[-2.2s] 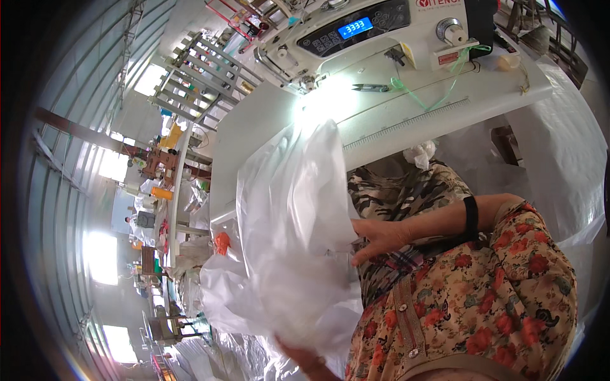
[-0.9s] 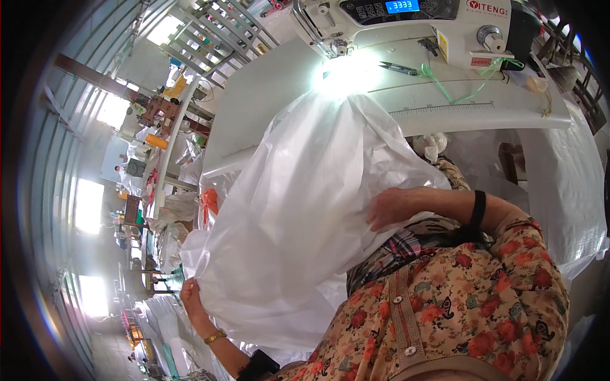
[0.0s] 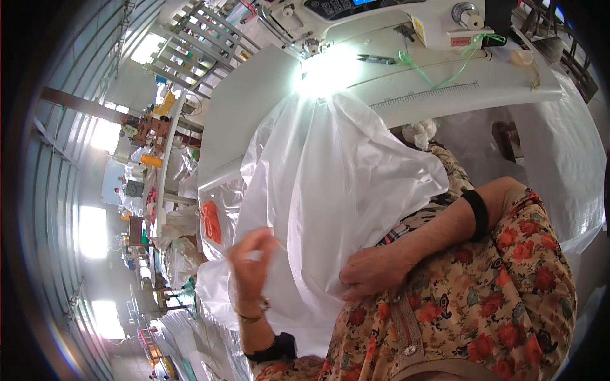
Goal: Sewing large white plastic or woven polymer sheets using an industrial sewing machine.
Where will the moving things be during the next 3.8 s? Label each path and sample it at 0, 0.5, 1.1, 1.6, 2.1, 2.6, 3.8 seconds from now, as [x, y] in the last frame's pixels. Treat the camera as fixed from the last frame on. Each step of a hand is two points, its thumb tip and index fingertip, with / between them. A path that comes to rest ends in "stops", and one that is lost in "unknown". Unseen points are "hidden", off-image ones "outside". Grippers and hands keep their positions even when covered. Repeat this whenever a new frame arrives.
large white woven plastic sheet: [310, 195] [314, 206] [304, 214] [310, 214] [298, 223] [287, 226] [280, 195]
left hand: [270, 249]/[266, 238] [327, 246]/[325, 243] [328, 234]/[327, 235] [340, 247]/[339, 251] [331, 249]/[331, 250] [338, 240]/[335, 240] [269, 224]/[268, 226]
right hand: [351, 304]/[361, 288] [388, 269]/[377, 265] [366, 274]/[365, 270] [357, 301]/[366, 291] [420, 160]/[422, 150] [394, 225]/[390, 228] [287, 167]/[283, 162]

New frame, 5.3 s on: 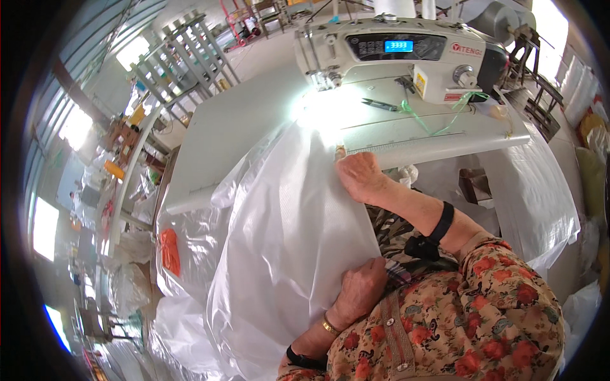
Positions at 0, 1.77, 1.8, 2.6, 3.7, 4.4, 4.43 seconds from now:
large white woven plastic sheet: [284, 238] [259, 238] [257, 241] [292, 228] [306, 228] stops
left hand: [382, 269]/[379, 271] [165, 306]/[147, 313] [170, 300]/[148, 301] [303, 275]/[286, 269] [331, 309]/[319, 293] [302, 274]/[309, 272] [300, 271]/[307, 270]
right hand: [351, 173]/[349, 167] [358, 264]/[346, 262] [366, 265]/[353, 264] [421, 227]/[422, 217] [358, 313]/[347, 310] [359, 184]/[353, 174] [356, 184]/[349, 175]

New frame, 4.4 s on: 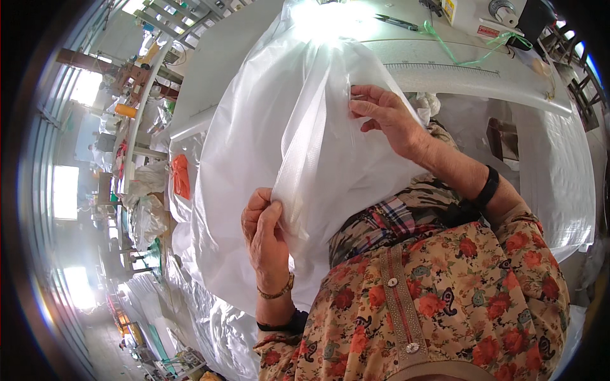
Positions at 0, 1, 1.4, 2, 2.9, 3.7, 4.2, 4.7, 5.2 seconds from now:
large white woven plastic sheet: [291, 157] [292, 165] [291, 169] [297, 160] [277, 176] [269, 139] [277, 157] [282, 155] [277, 146]
left hand: [274, 201]/[282, 200] [300, 197]/[299, 204] [322, 214]/[320, 216] [333, 207]/[337, 209] [352, 205]/[349, 206] [300, 204]/[299, 201] [347, 218]/[343, 221] [371, 214]/[367, 218] [370, 212]/[369, 210]
right hand: [354, 105]/[350, 95] [344, 237]/[345, 234] [359, 248]/[361, 240] [347, 261]/[348, 249] [369, 223]/[373, 214] [305, 161]/[308, 151] [349, 109]/[350, 113] [347, 37]/[347, 36] [353, 80]/[354, 74]

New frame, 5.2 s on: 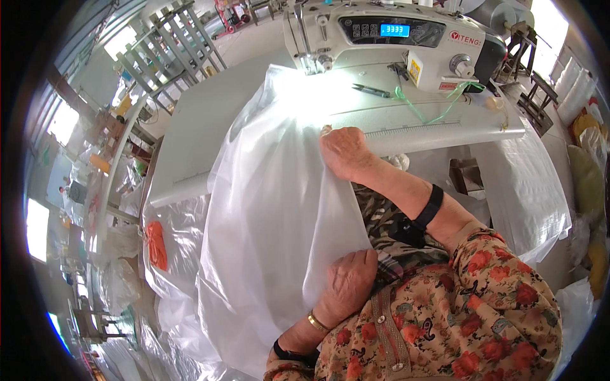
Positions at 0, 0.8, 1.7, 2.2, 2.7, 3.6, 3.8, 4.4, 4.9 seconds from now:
large white woven plastic sheet: [272, 214] [265, 210] [272, 213] [293, 217] [292, 218] [295, 232] [299, 236] [298, 228] [294, 233]
left hand: [368, 266]/[367, 264] [355, 202]/[353, 199] [288, 323]/[280, 310] [270, 311]/[268, 302] [332, 258]/[320, 251] [290, 274]/[288, 272] [320, 287]/[317, 281] [343, 274]/[345, 274] [294, 266]/[292, 271]
right hand: [337, 147]/[336, 142] [321, 116]/[316, 114] [355, 221]/[348, 210] [393, 227]/[401, 226] [367, 230]/[366, 236] [385, 272]/[386, 272] [379, 287]/[383, 283] [371, 303]/[371, 290] [388, 244]/[386, 237]

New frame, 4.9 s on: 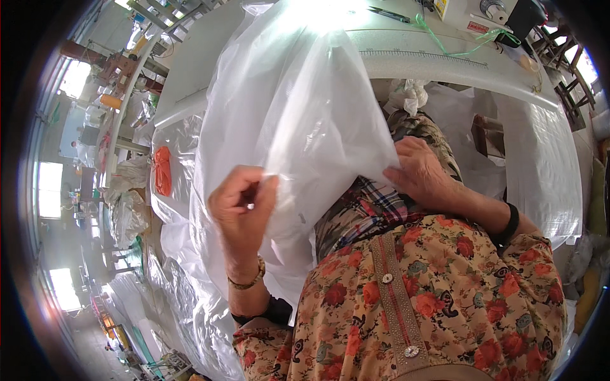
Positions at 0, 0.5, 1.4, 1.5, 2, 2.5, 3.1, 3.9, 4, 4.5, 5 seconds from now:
large white woven plastic sheet: [281, 143] [277, 143] [269, 121] [270, 127] [271, 130] [271, 135] [268, 121] [266, 120] [265, 122] [265, 119] [261, 104]
left hand: [273, 177]/[270, 182] [343, 199]/[341, 199] [340, 205]/[335, 205] [344, 205]/[338, 207] [362, 203]/[357, 204] [363, 200]/[365, 196] [355, 155]/[353, 150] [361, 134]/[360, 129] [355, 121]/[354, 115] [357, 112]/[353, 108] [350, 99]/[346, 97]
right hand: [389, 175]/[388, 168] [361, 246]/[362, 235] [291, 157]/[280, 146] [322, 135]/[313, 127] [336, 26]/[338, 25] [349, 63]/[349, 62] [336, 44]/[334, 42] [345, 50]/[345, 51] [341, 42]/[340, 43] [351, 54]/[351, 53] [340, 51]/[340, 51]

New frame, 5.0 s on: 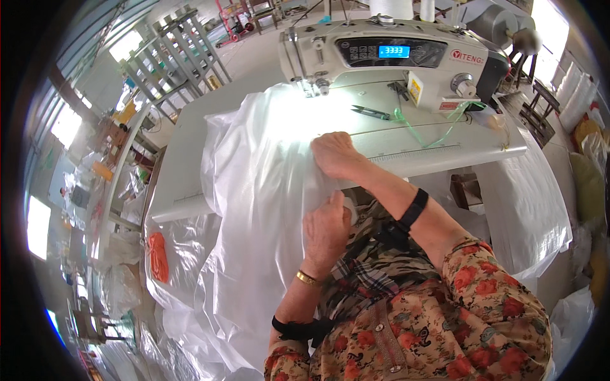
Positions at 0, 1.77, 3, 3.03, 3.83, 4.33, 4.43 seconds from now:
large white woven plastic sheet: [262, 214] [252, 183] [237, 200] [237, 201] [245, 211] [244, 217] [242, 218]
left hand: [343, 207]/[339, 205] [155, 203]/[143, 203] [278, 277]/[275, 276] [276, 282]/[274, 280] [219, 331]/[212, 315] [196, 286]/[195, 294] [204, 273]/[200, 279]
right hand: [327, 155]/[327, 154] [327, 141]/[326, 139] [340, 223]/[344, 218] [339, 224]/[345, 220] [273, 256]/[259, 279] [315, 267]/[307, 289] [314, 278]/[308, 295]

